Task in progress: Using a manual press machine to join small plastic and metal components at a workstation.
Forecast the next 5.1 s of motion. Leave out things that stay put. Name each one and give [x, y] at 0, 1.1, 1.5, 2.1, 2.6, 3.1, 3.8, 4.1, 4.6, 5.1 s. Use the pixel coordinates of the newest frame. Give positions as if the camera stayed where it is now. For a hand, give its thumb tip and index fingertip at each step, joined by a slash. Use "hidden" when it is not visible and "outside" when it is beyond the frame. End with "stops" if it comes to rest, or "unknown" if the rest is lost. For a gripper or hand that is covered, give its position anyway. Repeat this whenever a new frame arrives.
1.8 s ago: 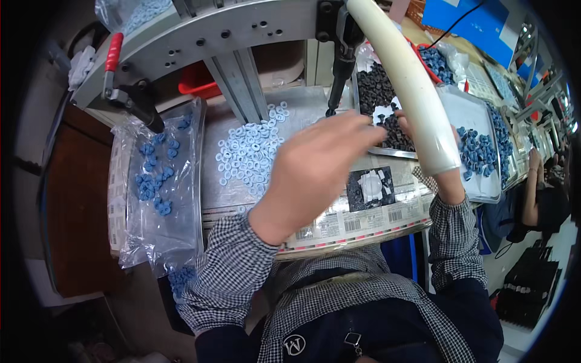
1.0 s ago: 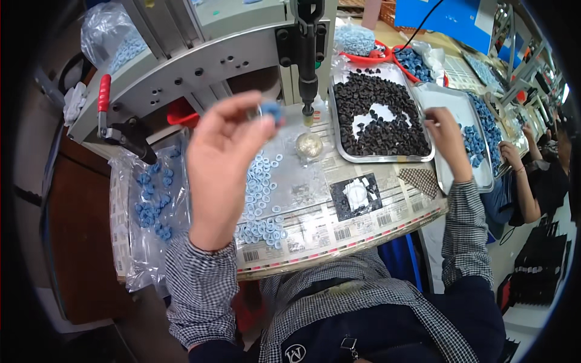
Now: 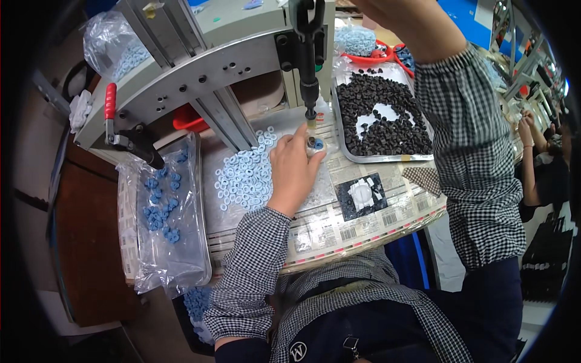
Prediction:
pale blue ring: hidden hidden hidden [274, 158] [306, 193] [318, 198] [320, 194] [352, 171] [363, 177] [359, 192]
small black plastic cap: hidden hidden hidden hidden [339, 177] [332, 183] [324, 192] [355, 169] [367, 176] [363, 192]
blue plastic housing: hidden hidden hidden hidden hidden hidden hidden hidden [167, 236] [293, 219]
left hand: [322, 152]/[306, 128] [253, 176]/[253, 171] [281, 162]/[283, 159] [273, 165]/[274, 155] [298, 191]/[308, 180] [311, 198]/[315, 188] [294, 206]/[298, 195] [168, 236]/[166, 227] [160, 233]/[159, 222] [290, 224]/[291, 205]
right hand: outside [366, 122]/[362, 123] [367, 123]/[362, 118] [371, 147]/[366, 134] [346, 182]/[339, 169] [325, 203]/[320, 189] [327, 201]/[320, 186] [356, 179]/[351, 163] [371, 183]/[367, 170] [368, 196]/[365, 186]

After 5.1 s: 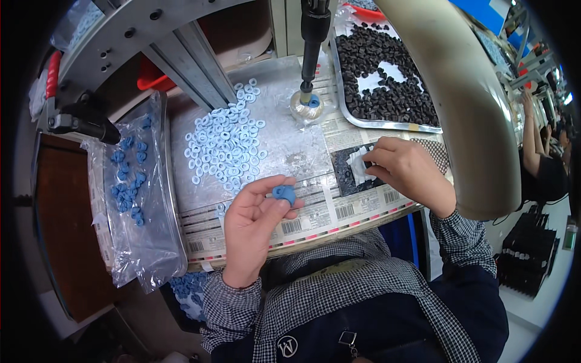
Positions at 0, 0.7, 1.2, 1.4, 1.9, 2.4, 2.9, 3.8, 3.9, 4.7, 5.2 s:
cream press lever handle: [456, 100] [456, 100] [456, 100] [456, 100] [397, 39] hidden hidden hidden outside [406, 82] [406, 82]
blue and black plastic assembly: [312, 102] [312, 102] [312, 102] [312, 102] [315, 95] [317, 88] hidden hidden hidden hidden hidden
pale blue ring: [364, 163] [317, 179] [316, 181] [321, 184] [312, 158] [303, 133] [294, 109] hidden hidden hidden hidden
small black plastic cap: [369, 163] [322, 179] [322, 180] [326, 183] [314, 158] [302, 133] [291, 110] hidden hidden hidden hidden
blue plastic housing: [284, 194] [311, 181] [312, 182] [317, 186] [312, 160] [307, 135] [301, 111] [309, 102] stops
left hand: [280, 201]/[283, 176] [314, 190]/[307, 160] [313, 190]/[309, 155] [317, 191]/[313, 156] [430, 136]/[435, 114] unknown
right hand: [374, 169]/[371, 156] [331, 188]/[323, 167] [327, 192]/[319, 170] [336, 193]/[330, 174] [384, 86]/[379, 70] [325, 99]/[323, 88] [472, 87]/[476, 76] unknown

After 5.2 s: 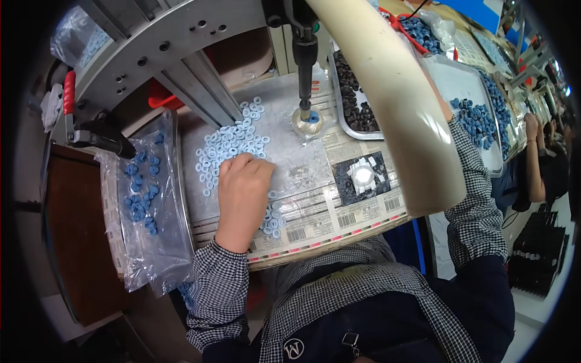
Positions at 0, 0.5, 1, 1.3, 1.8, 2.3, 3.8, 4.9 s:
pale blue ring: hidden hidden hidden [300, 176] [311, 178] [315, 188] [317, 191] [353, 164]
small black plastic cap: hidden hidden hidden hidden [326, 175] [317, 186] [321, 190] [358, 163]
left hand: [267, 174]/[271, 168] [272, 166]/[273, 161] [260, 164]/[261, 152] [289, 178]/[299, 165] [304, 183]/[311, 168] [307, 188]/[313, 175] [311, 194]/[314, 186] [162, 200]/[149, 177]
right hand: [395, 75]/[390, 70] [380, 85]/[374, 78] [386, 98]/[381, 88] [386, 126]/[381, 110] [338, 181]/[332, 171] [329, 193]/[319, 187] [325, 201]/[313, 182] [358, 173]/[352, 154]

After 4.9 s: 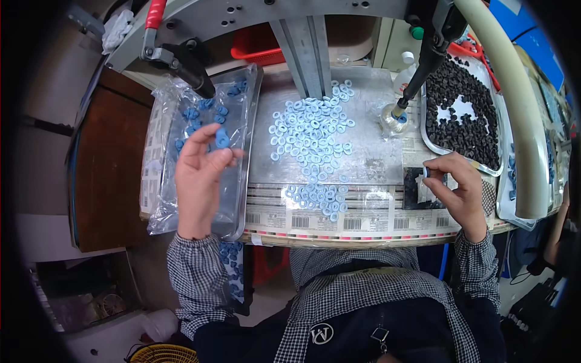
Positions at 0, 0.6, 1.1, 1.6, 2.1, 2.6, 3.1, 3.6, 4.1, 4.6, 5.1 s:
cream press lever handle: [516, 100] [516, 100] [516, 100] [516, 100] [516, 100] [516, 100] hidden hidden hidden hidden [510, 72]
pale blue ring: [425, 172] [431, 182] [424, 183] [394, 189] [392, 193] [349, 121] [351, 113] [354, 104] [386, 113] [390, 114] hidden
small black plastic cap: [429, 172] [434, 183] [428, 185] [398, 189] [397, 193] [348, 117] [348, 111] [348, 104] [390, 112] [388, 113] hidden
blue plastic housing: [221, 138] [345, 185] [376, 192] [387, 192] [387, 194] [352, 127] [363, 118] [377, 107] [384, 116] [396, 115] [399, 115]
left hand: [225, 151]/[217, 124] [332, 187]/[342, 168] [371, 193]/[373, 181] [383, 203]/[384, 184] [385, 206]/[385, 188] [357, 134]/[353, 105] unknown
right hand: [426, 182]/[427, 162] [438, 190]/[439, 176] [432, 193]/[434, 179] [399, 201]/[399, 179] [396, 204]/[396, 182] [473, 152]/[471, 138] [398, 118]/[399, 102] [520, 152]/[524, 146] [509, 89]/[508, 69] unknown

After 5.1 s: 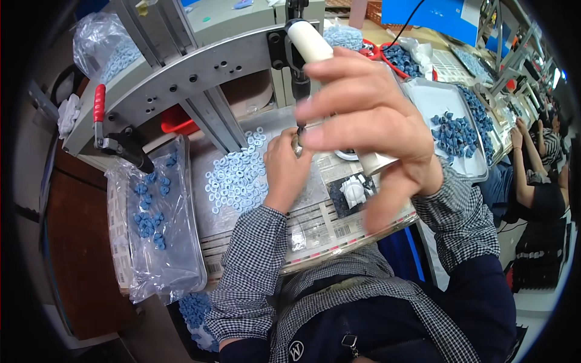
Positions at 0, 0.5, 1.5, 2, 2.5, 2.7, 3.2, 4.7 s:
cream press lever handle: [334, 73] [371, 83] stops
small black plastic cap: hidden hidden hidden hidden hidden [352, 141] [360, 52] hidden
left hand: [307, 146]/[294, 130] [247, 153]/[242, 137] [318, 175]/[316, 165] [332, 171]/[336, 164] [337, 175]/[339, 169] [328, 168]/[328, 161] [297, 188]/[301, 182] [265, 165]/[269, 156]
right hand: [341, 181]/[333, 113] [364, 110]/[357, 106] [362, 140]/[361, 130] [354, 176]/[352, 161] [355, 174]/[353, 161] [358, 149]/[358, 138] [361, 48]/[362, 45] [363, 153]/[357, 140]

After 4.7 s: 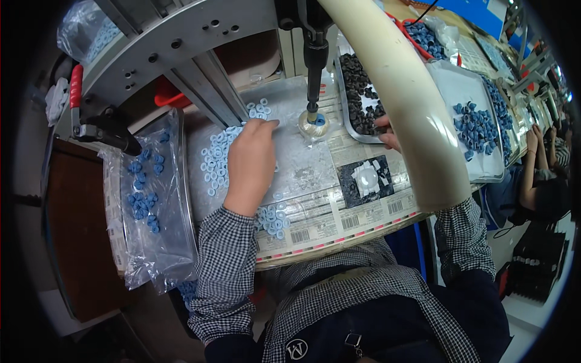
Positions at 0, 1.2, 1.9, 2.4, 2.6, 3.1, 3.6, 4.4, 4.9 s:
cream press lever handle: [406, 95] [406, 95] [406, 95] [406, 95] [406, 95] [406, 95] [406, 95] [406, 95] [396, 64]
pale blue ring: hidden [332, 185] [355, 170] [371, 160] [374, 173] [369, 175] [331, 188] [330, 192] hidden
small black plastic cap: [379, 130] [336, 183] [360, 169] [375, 160] [378, 173] [373, 175] [336, 188] [334, 192] hidden
blue plastic housing: hidden hidden [150, 193] [221, 210] [274, 209] [310, 198] [325, 191] [326, 193] hidden
left hand: [273, 140]/[277, 130] [319, 188]/[321, 180] [152, 195]/[146, 183] [229, 220]/[217, 195] [260, 206]/[267, 188] [306, 202]/[306, 184] [325, 206]/[322, 185] [323, 205]/[322, 188] [426, 137]/[451, 109]
right hand: [385, 138]/[379, 121] [339, 194]/[330, 177] unknown

